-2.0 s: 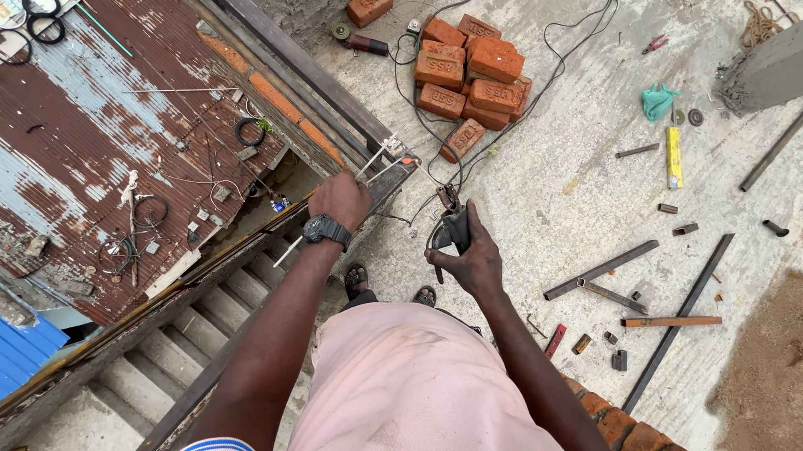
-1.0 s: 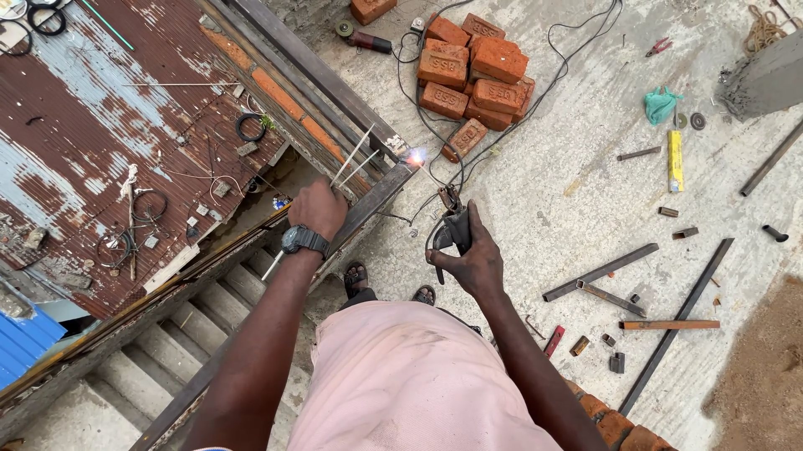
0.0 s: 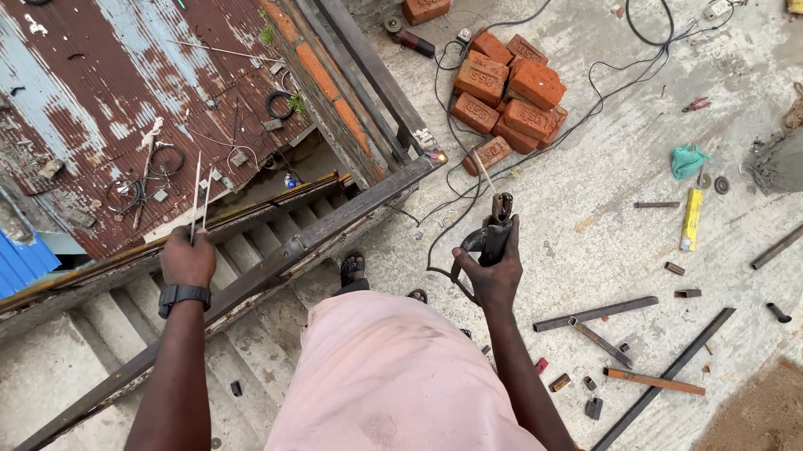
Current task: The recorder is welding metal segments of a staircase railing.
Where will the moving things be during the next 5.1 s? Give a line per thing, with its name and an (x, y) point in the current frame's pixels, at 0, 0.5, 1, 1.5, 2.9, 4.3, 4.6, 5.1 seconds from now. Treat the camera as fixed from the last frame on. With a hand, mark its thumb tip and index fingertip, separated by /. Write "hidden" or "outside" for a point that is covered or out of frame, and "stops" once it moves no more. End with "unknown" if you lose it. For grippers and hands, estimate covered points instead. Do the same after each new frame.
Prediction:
black welding electrode holder: (493, 237) (527, 297) (513, 291) (497, 298) (369, 360) (338, 310) stops
pair of spare welding rods: (198, 219) (161, 357) (217, 384) (218, 390) (314, 381) (329, 338) (329, 340) (327, 345)
left hand: (202, 230)/(196, 233) (170, 363)/(164, 367) (225, 395)/(225, 397) (234, 397)/(233, 401) (314, 395)/(321, 383) (327, 357)/(330, 344) (326, 359)/(327, 345) (327, 364)/(329, 351)
right hand: (455, 252)/(517, 217) (512, 285)/(527, 269) (491, 297)/(508, 274) (474, 316)/(494, 283) (341, 377)/(384, 324) (327, 329)/(345, 285) (326, 331)/(347, 289) (331, 330)/(344, 293)

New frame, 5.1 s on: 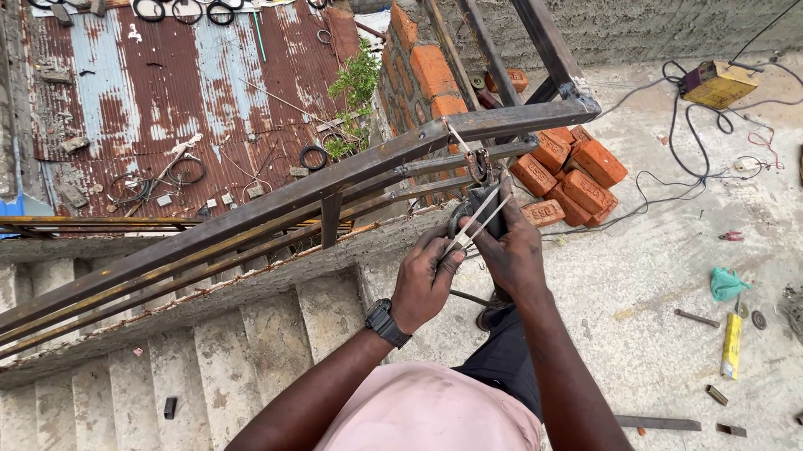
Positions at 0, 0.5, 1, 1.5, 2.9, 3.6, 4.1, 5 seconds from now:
right hand: (466, 224)/(500, 178) (466, 225)/(505, 180) (464, 221)/(502, 175) (463, 220)/(501, 174) (461, 218)/(500, 169) (465, 227)/(490, 196) (463, 228)/(505, 179) (461, 224)/(503, 175)

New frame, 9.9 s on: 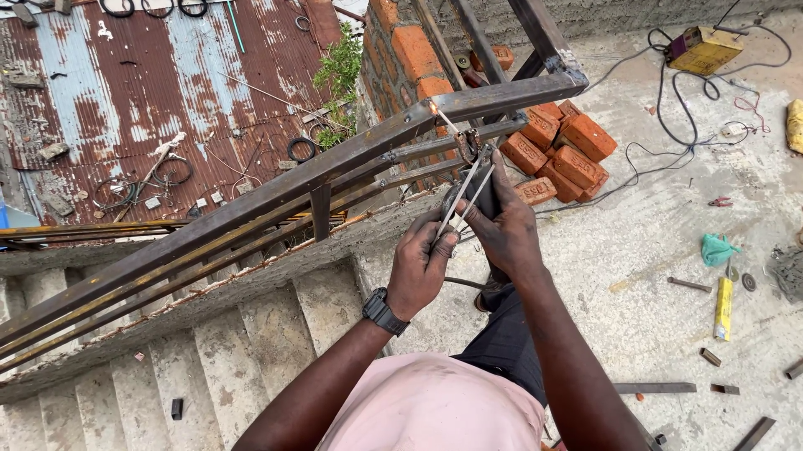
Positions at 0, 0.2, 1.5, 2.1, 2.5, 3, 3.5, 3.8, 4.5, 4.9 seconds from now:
black welding electrode holder: (474, 187) (474, 187) (492, 275) (517, 299) (511, 300) (503, 322) (512, 323) stops
pair of spare welding rods: (455, 210) (455, 211) (465, 277) (379, 247) (396, 226) (400, 220) (429, 217) (435, 210) (465, 209) (464, 211)
left hand: (454, 235)/(453, 237) (453, 237)/(452, 237) (464, 287)/(460, 283) (388, 267)/(387, 266) (409, 234)/(405, 226) (416, 228)/(411, 225) (442, 200)/(437, 205) (443, 183)/(443, 191) (448, 162)/(458, 176) (450, 164)/(459, 180)
right hand: (457, 208)/(495, 152) (456, 209)/(494, 151) (480, 271)/(490, 262) (535, 283)/(522, 286) (527, 284)/(515, 284) (515, 313)/(505, 306) (523, 309)/(510, 303) stops

